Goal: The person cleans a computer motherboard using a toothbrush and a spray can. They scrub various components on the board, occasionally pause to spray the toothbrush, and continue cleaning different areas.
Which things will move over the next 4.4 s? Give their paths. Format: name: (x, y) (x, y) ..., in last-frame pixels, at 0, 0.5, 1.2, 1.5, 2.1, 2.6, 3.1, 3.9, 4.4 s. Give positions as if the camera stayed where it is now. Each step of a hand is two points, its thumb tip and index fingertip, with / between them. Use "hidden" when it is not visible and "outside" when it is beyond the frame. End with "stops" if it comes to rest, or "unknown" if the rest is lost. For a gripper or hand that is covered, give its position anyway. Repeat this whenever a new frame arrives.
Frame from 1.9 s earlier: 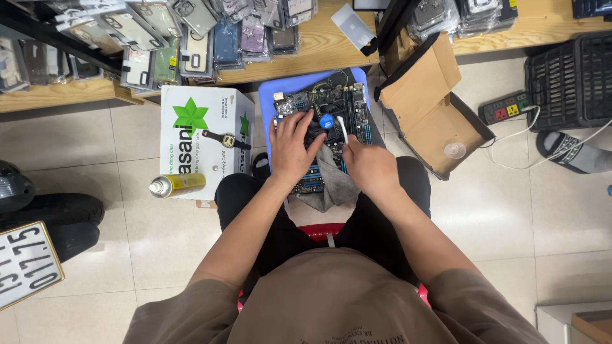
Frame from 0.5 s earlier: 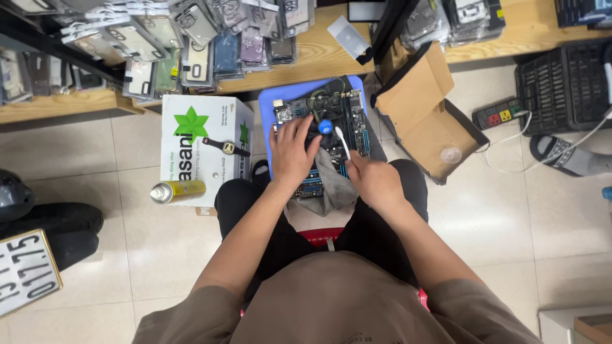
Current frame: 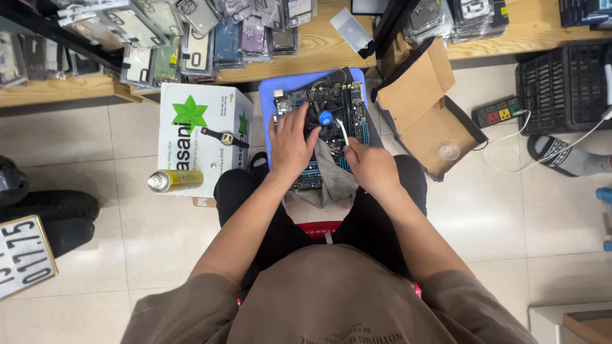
white toothbrush: (346, 141) (359, 142) (345, 139) (346, 141) (352, 145) (349, 143) (350, 139) (359, 145) (355, 144)
right hand: (345, 151)/(348, 142) (363, 153)/(363, 142) (345, 152)/(349, 143) (347, 156)/(350, 149) (354, 158)/(355, 148) (351, 154)/(353, 144) (349, 145)/(349, 139) (363, 155)/(362, 144) (355, 155)/(358, 144)

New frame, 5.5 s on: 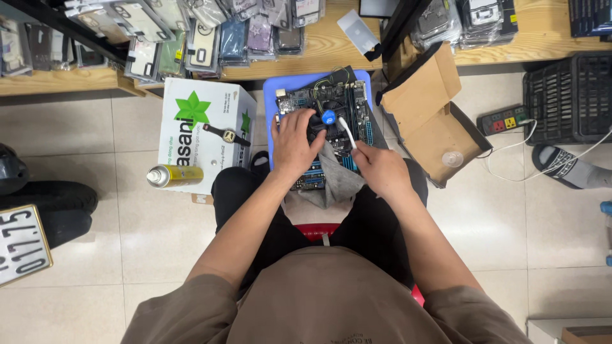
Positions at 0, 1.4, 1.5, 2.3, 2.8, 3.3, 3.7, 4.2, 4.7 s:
white toothbrush: (353, 143) (403, 246) (397, 249) (332, 250) (324, 250) (333, 259) (339, 290) (319, 297) (319, 296)
yellow spray can: (177, 176) (177, 176) (177, 176) (170, 194) (160, 209) (211, 272) (281, 286) (281, 290) (282, 292)
left hand: (323, 130)/(315, 112) (269, 210)/(255, 188) (261, 228)/(250, 206) (177, 190)/(145, 181) (166, 203)/(130, 202) (231, 254)/(168, 236) (305, 273)/(278, 250) (303, 271)/(280, 259) (303, 269)/(282, 261)
right hand: (356, 152)/(357, 144) (405, 259)/(399, 235) (397, 260)/(392, 236) (330, 255)/(324, 240) (322, 255)/(317, 240) (332, 264)/(324, 248) (345, 296)/(326, 274) (321, 300)/(304, 281) (321, 301)/(303, 282)

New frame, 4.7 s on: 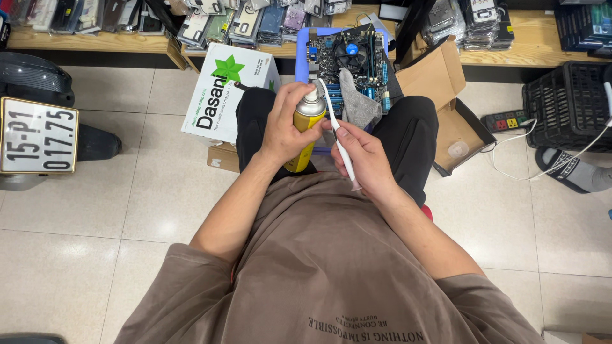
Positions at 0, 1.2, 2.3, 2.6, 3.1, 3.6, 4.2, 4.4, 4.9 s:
white toothbrush: (338, 132) (406, 77) (386, 32) (392, 41) (388, 47) (390, 52) (379, 63) (378, 64) (372, 63)
yellow spray can: (304, 132) (210, 50) (221, 69) stops
left hand: (325, 119)/(312, 84) (213, 35)/(168, 5) (357, 50)/(338, 23) (356, 64)/(344, 32) (358, 67)/(345, 26) (356, 69)/(344, 46) (357, 67)/(344, 49) (353, 63)/(343, 50) (352, 62)/(343, 51)
right hand: (340, 129)/(324, 122) (404, 83)/(399, 70) (386, 29)/(389, 37) (391, 38)/(397, 48) (387, 45)/(395, 54) (389, 47)/(397, 58) (374, 59)/(379, 67) (372, 59)/(377, 51) (363, 64)/(367, 53)

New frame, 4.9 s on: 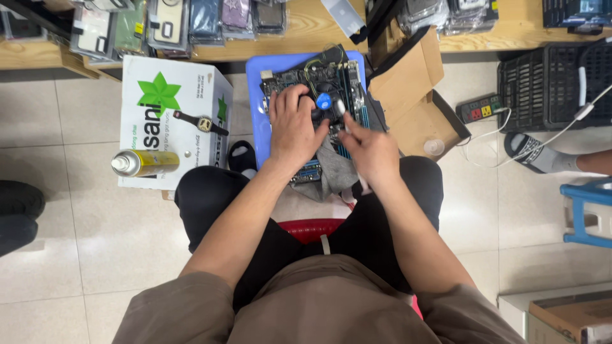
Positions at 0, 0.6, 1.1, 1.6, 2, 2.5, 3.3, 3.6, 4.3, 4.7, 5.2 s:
right hand: (340, 136)/(343, 117) (345, 135)/(347, 118) (342, 133)/(342, 117) (343, 133)/(342, 117) (345, 127)/(346, 112) (344, 126)/(345, 109) (346, 121)/(346, 106) (347, 124)/(347, 109) (347, 128)/(347, 113) (347, 130)/(347, 115) (349, 125)/(349, 111)

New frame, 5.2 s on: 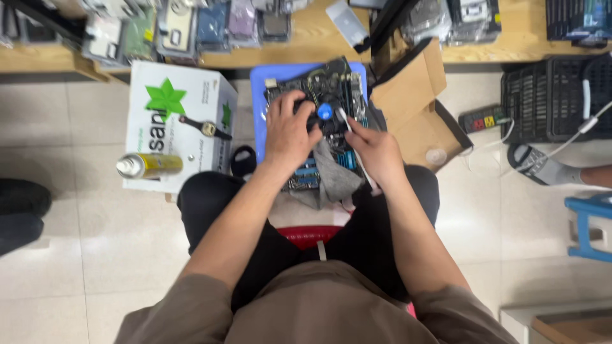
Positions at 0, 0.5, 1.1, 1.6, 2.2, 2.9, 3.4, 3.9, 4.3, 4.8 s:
left hand: (314, 127)/(311, 112) (315, 127)/(312, 111) (315, 127)/(310, 99) stops
right hand: (348, 134)/(349, 119) (348, 131)/(348, 117) (351, 138)/(353, 122) (354, 132)/(355, 116) (348, 136)/(350, 120) (344, 140)/(345, 124) (352, 132)/(351, 118) (351, 136)/(351, 121) (346, 139)/(345, 124) (347, 147)/(346, 132)

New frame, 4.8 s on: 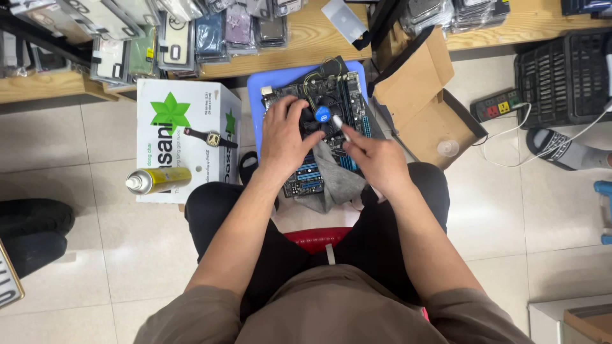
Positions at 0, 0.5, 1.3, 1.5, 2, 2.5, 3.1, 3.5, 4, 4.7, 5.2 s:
white toothbrush: (357, 153) (364, 148) (355, 149) (355, 149) (363, 147) (355, 145) (357, 150) (360, 157) (370, 156) (357, 150) (356, 153)
left hand: (322, 134)/(307, 106) (317, 131)/(307, 100) (315, 128)/(308, 104) (315, 129)/(310, 104) (321, 128)/(309, 101) (318, 130)/(305, 101) (316, 130)/(309, 121) (313, 126)/(309, 119) (318, 132)/(308, 115) (316, 127)/(308, 107) (317, 129)/(309, 108)
right hand: (347, 148)/(346, 132) (357, 136)/(357, 120) (343, 136)/(344, 120) (346, 137)/(346, 121) (351, 134)/(353, 116) (347, 135)/(346, 118) (343, 133)/(344, 117) (346, 141)/(346, 125) (354, 141)/(354, 125) (344, 135)/(343, 119) (346, 139)/(344, 123)

